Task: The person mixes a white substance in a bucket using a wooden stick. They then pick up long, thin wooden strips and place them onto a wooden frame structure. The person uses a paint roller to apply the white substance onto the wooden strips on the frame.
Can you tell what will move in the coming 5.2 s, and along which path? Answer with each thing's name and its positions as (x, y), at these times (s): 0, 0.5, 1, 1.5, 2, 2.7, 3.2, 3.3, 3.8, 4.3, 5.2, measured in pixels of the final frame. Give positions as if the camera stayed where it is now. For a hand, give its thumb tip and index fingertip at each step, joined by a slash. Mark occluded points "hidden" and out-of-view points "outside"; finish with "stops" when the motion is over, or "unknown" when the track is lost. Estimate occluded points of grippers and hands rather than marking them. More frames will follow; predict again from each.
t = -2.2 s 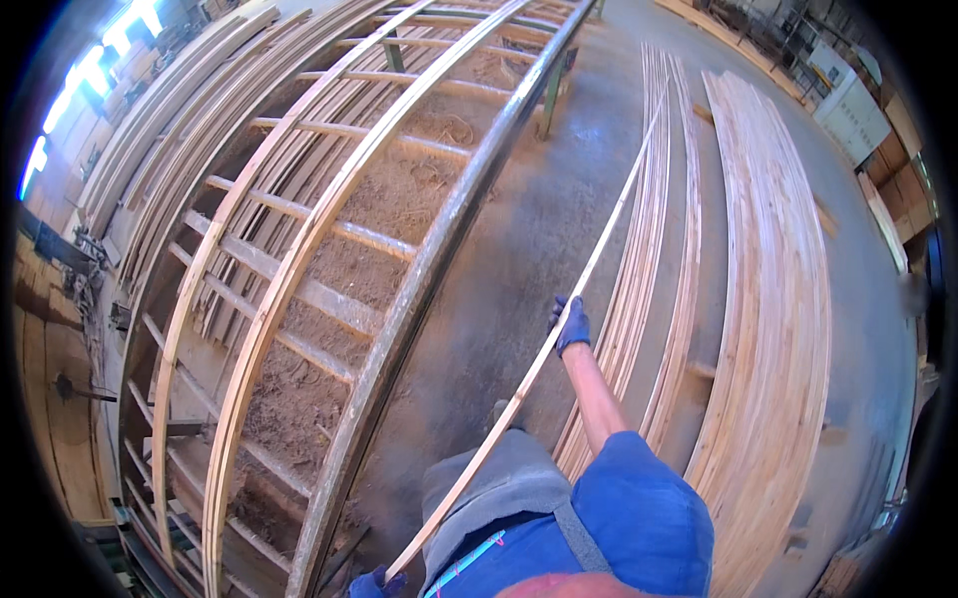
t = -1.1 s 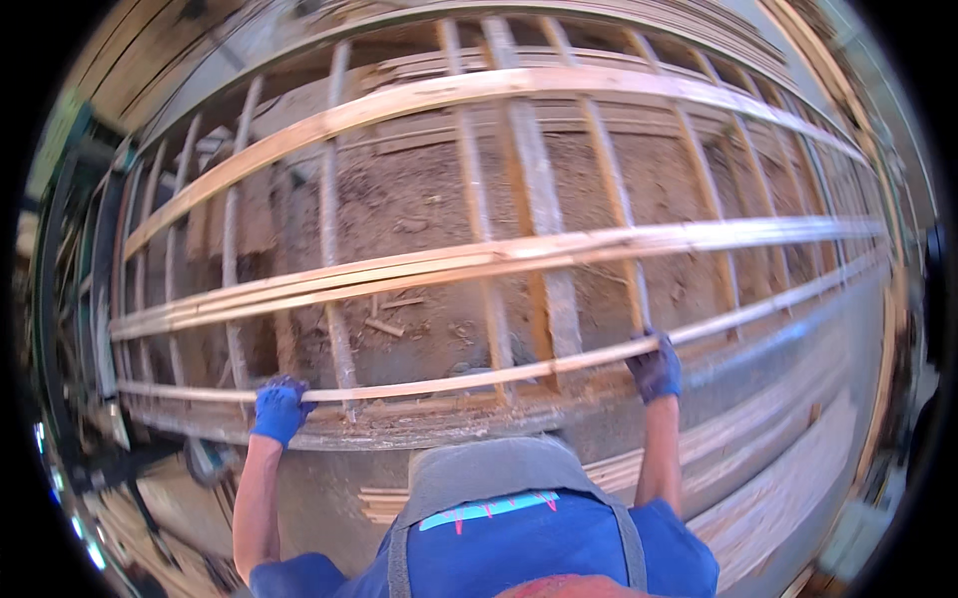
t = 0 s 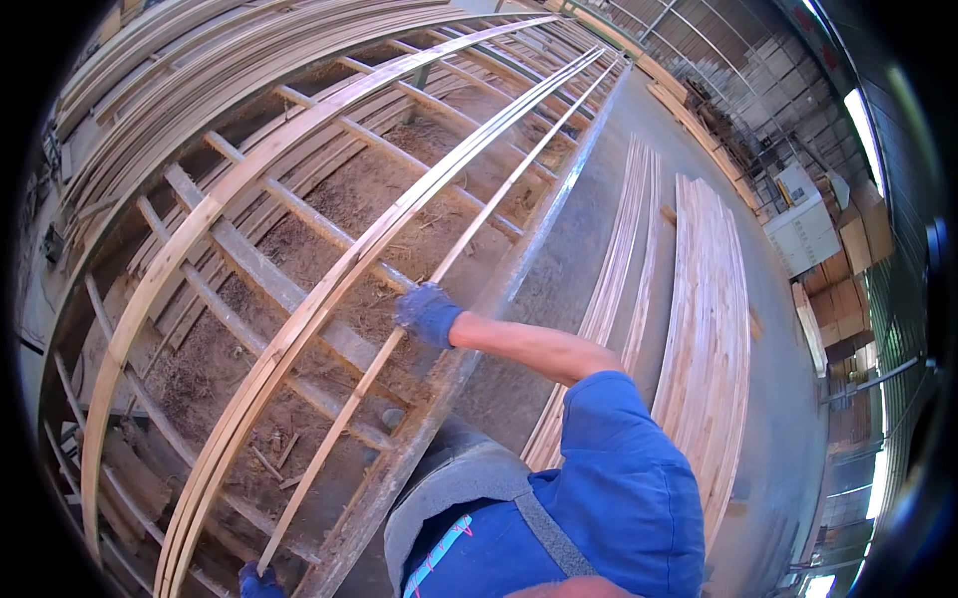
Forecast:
single long thin wooden strip: (419, 303) (338, 405) (305, 469) (321, 338) stops
bunch of long thin wooden strips: (359, 257) (359, 257) (359, 257) (229, 447) (197, 485) (187, 497) (164, 477) (269, 324) stops
left hand: (266, 571)/(257, 572) (261, 577)/(255, 574) (267, 545)/(265, 539) (289, 565)/(260, 560) outside outside outside outside outside outside outside
right hand: (410, 320)/(411, 320) (393, 329)/(385, 325) (441, 295)/(436, 286) (266, 455)/(223, 440) (231, 482)/(200, 463) (195, 489)/(200, 475) (186, 446)/(190, 437) (173, 482)/(169, 471) outside outside outside/(164, 591)

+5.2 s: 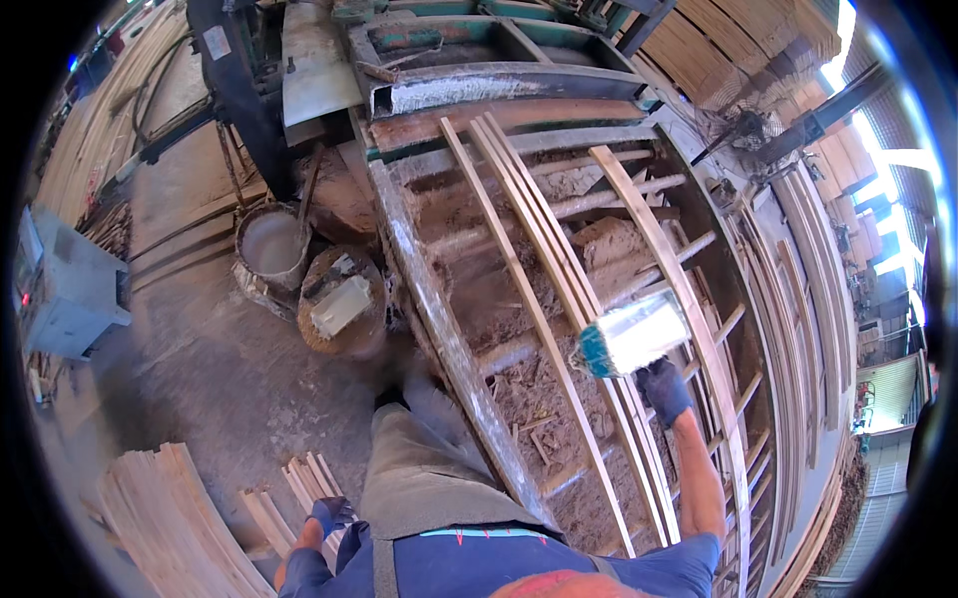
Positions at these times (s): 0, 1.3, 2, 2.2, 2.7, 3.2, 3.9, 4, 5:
teal box-shaped glue roller: (633, 335) (575, 211) (697, 521) (690, 527) outside outside outside outside outside
left hand: (347, 499)/(354, 504) (333, 451)/(340, 455) (422, 565)/(419, 561) (421, 593)/(417, 590) outside outside outside outside outside
right hand: (640, 365)/(639, 371) (586, 252)/(581, 250) (692, 534)/(692, 523) (687, 526)/(686, 517) outside outside outside outside outside

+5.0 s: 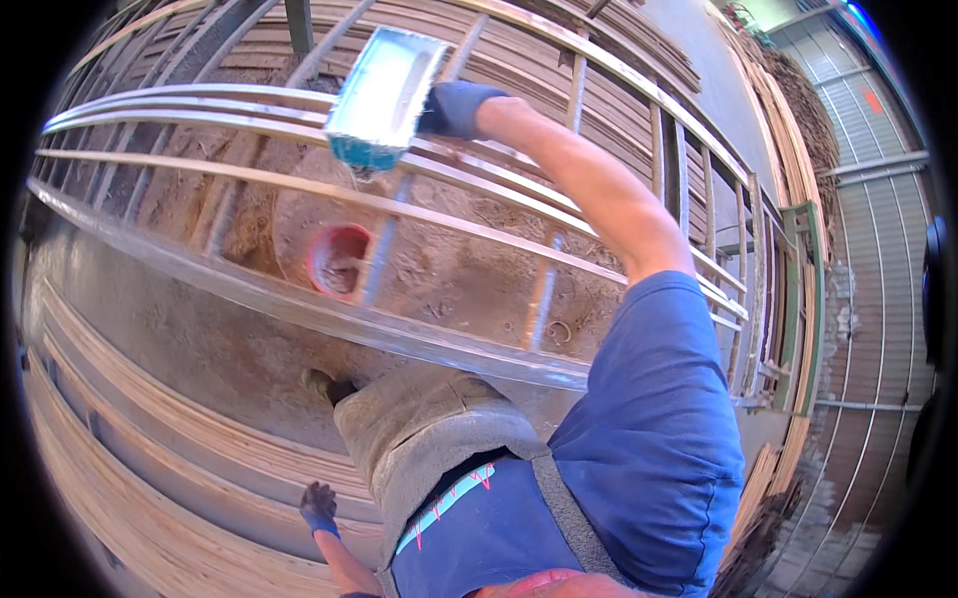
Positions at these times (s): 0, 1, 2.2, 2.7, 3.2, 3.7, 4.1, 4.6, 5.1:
teal box-shaped glue roller: (383, 99) (707, 248) (746, 291) (678, 226) (440, 96) (189, 61) (118, 75) hidden hidden
left hand: (308, 484)/(316, 480) (550, 485)/(545, 482) (703, 345)/(707, 326) (587, 450)/(578, 445) (363, 477)/(347, 469) (312, 501)/(324, 502) (99, 380)/(105, 381) (89, 359)/(94, 359) unknown
right hand: (426, 126)/(435, 122) (718, 272)/(717, 262) (755, 309)/(754, 301) (693, 248)/(688, 236) (465, 127)/(458, 115) (203, 74)/(202, 65) (121, 84)/(126, 79) unknown

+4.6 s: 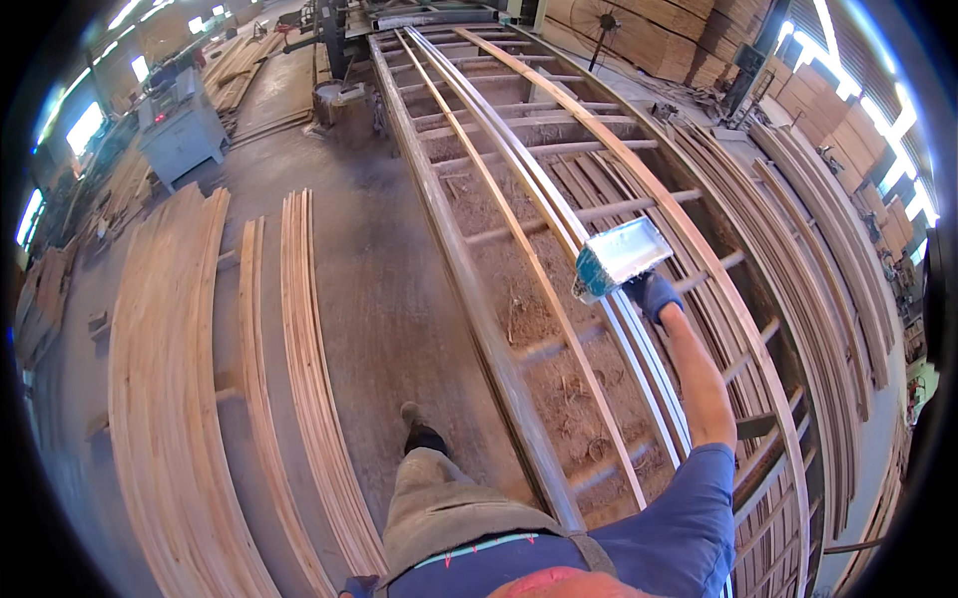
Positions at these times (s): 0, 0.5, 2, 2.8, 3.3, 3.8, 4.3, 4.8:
single long thin wooden strip: (531, 257) (531, 257) (531, 257) (531, 257) (531, 257) (419, 61) (608, 415) (608, 415)
bunch of long thin wooden strips: (566, 221) (566, 221) (566, 221) (566, 221) (461, 58) (644, 305) stops
teal box-shaped glue roller: (623, 259) (534, 127) (417, 22) (448, 32) (441, 73) (438, 80) (427, 50) (408, 26)
left hand: (373, 565)/(381, 569) (303, 258)/(305, 265) (310, 112)/(310, 118) (407, 37)/(417, 28) (445, 47)/(455, 43) (413, 55)/(416, 53) (389, 27)/(391, 23) (314, 132)/(312, 135)
right hand: (624, 287)/(625, 277) (533, 146)/(535, 140) (413, 29)/(417, 31) (437, 37)/(441, 36) (422, 72)/(428, 76) (423, 80)/(431, 82) (420, 52)/(423, 53) (403, 31)/(411, 34)

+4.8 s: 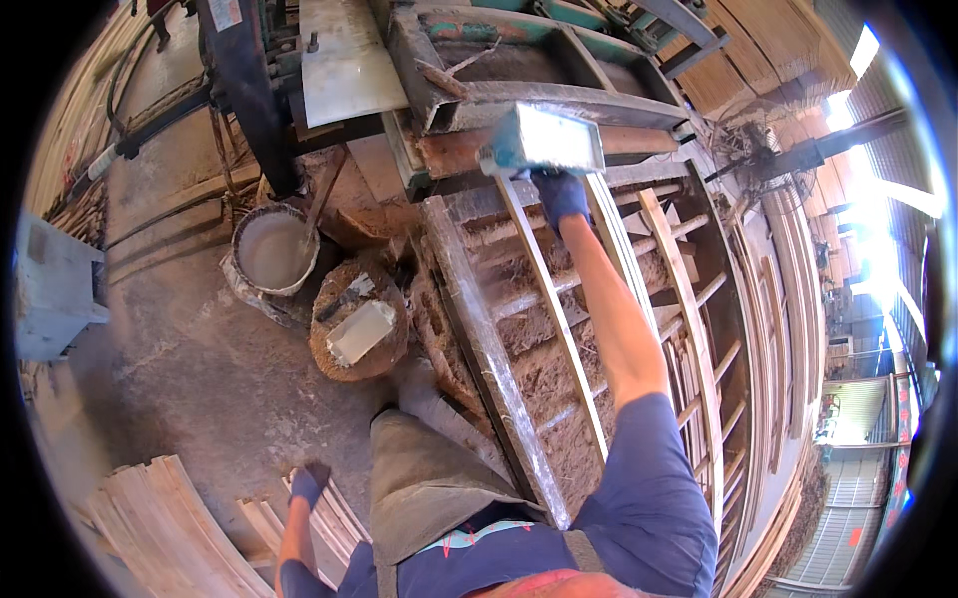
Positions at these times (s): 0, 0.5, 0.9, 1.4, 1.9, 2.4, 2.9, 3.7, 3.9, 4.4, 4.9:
teal box-shaped glue roller: (545, 144) (603, 249) (646, 506) (650, 581) outside outside outside outside outside stops
left hand: (322, 474)/(319, 473) (347, 500)/(351, 502) (405, 530)/(403, 526) outside outside outside outside outside outside outside outside
right hand: (532, 171)/(544, 174) (596, 285)/(602, 279) (641, 529)/(650, 520) (645, 596)/(648, 592) outside outside outside outside outside outside outside

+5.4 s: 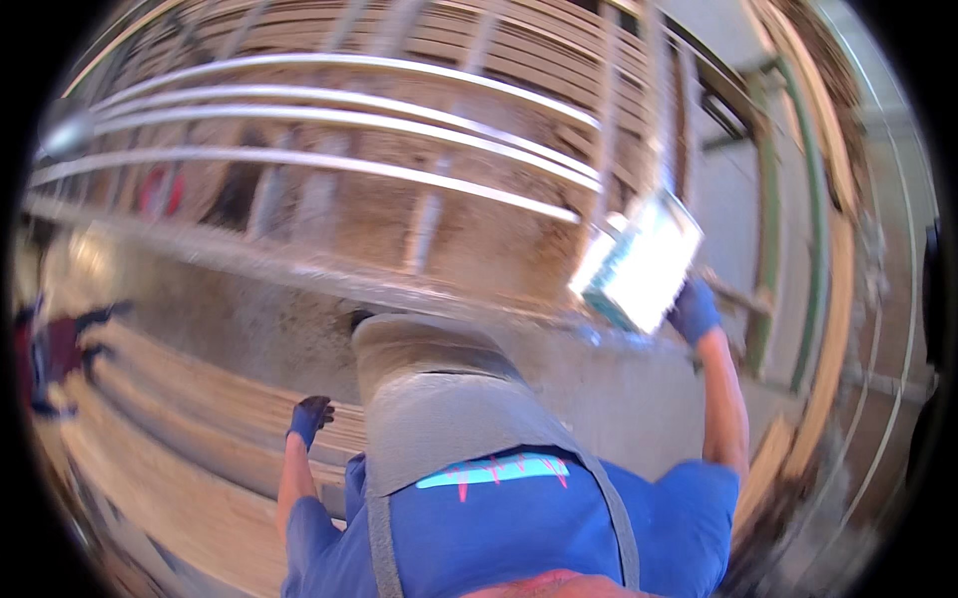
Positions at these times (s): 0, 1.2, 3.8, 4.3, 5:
teal box-shaped glue roller: (641, 265) (144, 117) hidden hidden hidden
left hand: (325, 398)/(329, 400) (156, 347)/(162, 348) unknown
right hand: (660, 307)/(662, 290) (149, 129)/(157, 117) unknown

